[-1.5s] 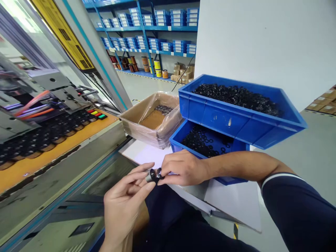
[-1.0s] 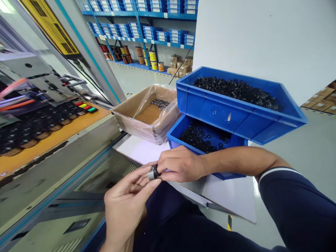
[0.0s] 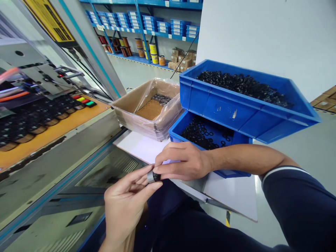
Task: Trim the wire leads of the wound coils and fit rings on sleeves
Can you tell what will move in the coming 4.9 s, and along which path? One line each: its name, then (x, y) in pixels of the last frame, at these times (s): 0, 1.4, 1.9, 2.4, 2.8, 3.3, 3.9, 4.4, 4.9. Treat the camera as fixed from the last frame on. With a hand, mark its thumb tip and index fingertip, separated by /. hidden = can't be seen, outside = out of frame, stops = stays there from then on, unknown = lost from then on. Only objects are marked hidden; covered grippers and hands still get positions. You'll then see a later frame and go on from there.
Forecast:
silver metal sleeve: (151, 177) (118, 193) (139, 181) (129, 182) (146, 181) (150, 179) (156, 186) (155, 175) (153, 177)
black plastic cap ring: hidden hidden hidden hidden (152, 177) (156, 178) (154, 181) (153, 169) (154, 171)
left hand: (162, 180)/(151, 165) (123, 193)/(120, 192) (148, 184)/(139, 178) (138, 184)/(131, 173) (157, 186)/(148, 169) (160, 181)/(150, 167) (156, 186)/(153, 178) (150, 179)/(149, 161) (152, 180)/(152, 169)

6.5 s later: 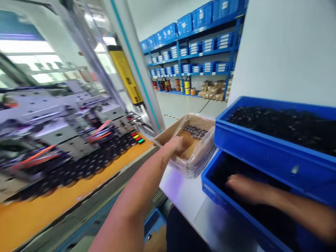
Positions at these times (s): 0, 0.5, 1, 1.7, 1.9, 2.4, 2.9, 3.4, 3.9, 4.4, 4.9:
silver metal sleeve: hidden hidden hidden (156, 226) outside outside outside outside outside outside outside
black plastic ring: hidden hidden hidden hidden (195, 214) outside outside outside outside outside outside
right hand: (238, 189)/(233, 195) (238, 195)/(233, 199) (237, 190)/(234, 199) (222, 174)/(221, 176) (195, 228)/(197, 223) outside outside outside outside outside outside

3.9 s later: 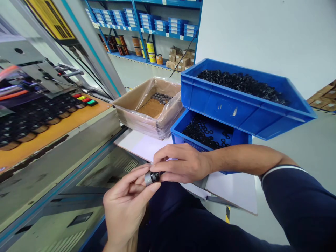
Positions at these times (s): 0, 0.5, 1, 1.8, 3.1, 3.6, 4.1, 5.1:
silver metal sleeve: (149, 178) (149, 180) (150, 179) (150, 180) (138, 179) (128, 185) (121, 183) (150, 182)
left hand: (159, 180)/(146, 166) (160, 183)/(148, 168) (161, 182)/(150, 167) (161, 185)/(148, 168) (146, 179)/(135, 173) (137, 186)/(129, 175) (134, 185)/(121, 174) (161, 186)/(148, 169)
right hand: (160, 179)/(154, 171) (160, 186)/(153, 172) (160, 183)/(154, 172) (159, 184)/(154, 173) (156, 167)/(152, 161) unknown

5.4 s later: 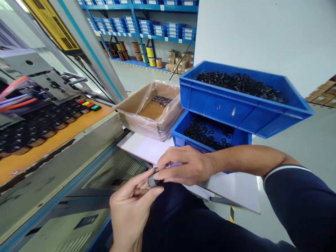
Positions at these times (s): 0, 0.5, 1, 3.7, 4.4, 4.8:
silver metal sleeve: (152, 182) (161, 181) (158, 177) hidden hidden hidden
black plastic cap ring: (159, 180) (158, 177) (155, 171) hidden hidden hidden
silver metal sleeve: hidden hidden hidden (143, 121) (142, 192) (142, 193)
left hand: (165, 183)/(152, 169) (160, 183)/(157, 177) (152, 175)/(154, 161) (145, 122)/(145, 114) (154, 194)/(143, 177) (158, 192)/(143, 177)
right hand: (163, 182)/(156, 178) (166, 183)/(159, 177) (164, 180)/(159, 172) (194, 129)/(189, 133) (150, 191)/(144, 188) (155, 195)/(143, 192)

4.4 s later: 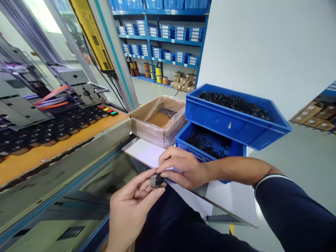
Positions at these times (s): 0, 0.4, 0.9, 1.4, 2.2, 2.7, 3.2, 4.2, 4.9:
silver metal sleeve: (154, 181) (153, 182) (155, 180) (157, 179) (163, 176) (146, 170) (133, 173) (158, 176) (157, 177)
left hand: (162, 185)/(155, 169) (166, 184)/(156, 169) (167, 182)/(156, 167) (168, 182)/(156, 167) (158, 181)/(160, 175) (151, 174)/(142, 172) (141, 175)/(132, 165) (168, 180)/(156, 165) (164, 181)/(154, 166)
right hand: (164, 175)/(158, 174) (166, 181)/(158, 177) (166, 177)/(159, 172) (165, 178)/(160, 172) (176, 166)/(171, 156) unknown

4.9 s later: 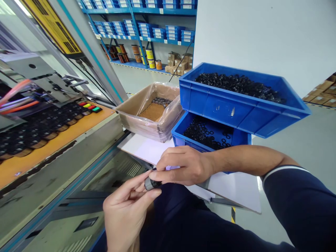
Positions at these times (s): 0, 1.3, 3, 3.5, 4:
silver metal sleeve: (149, 183) (155, 178) hidden hidden hidden
black plastic cap ring: (156, 182) (153, 174) hidden hidden hidden
right hand: (161, 179)/(152, 180) (160, 181)/(156, 172) (200, 139)/(192, 146) unknown

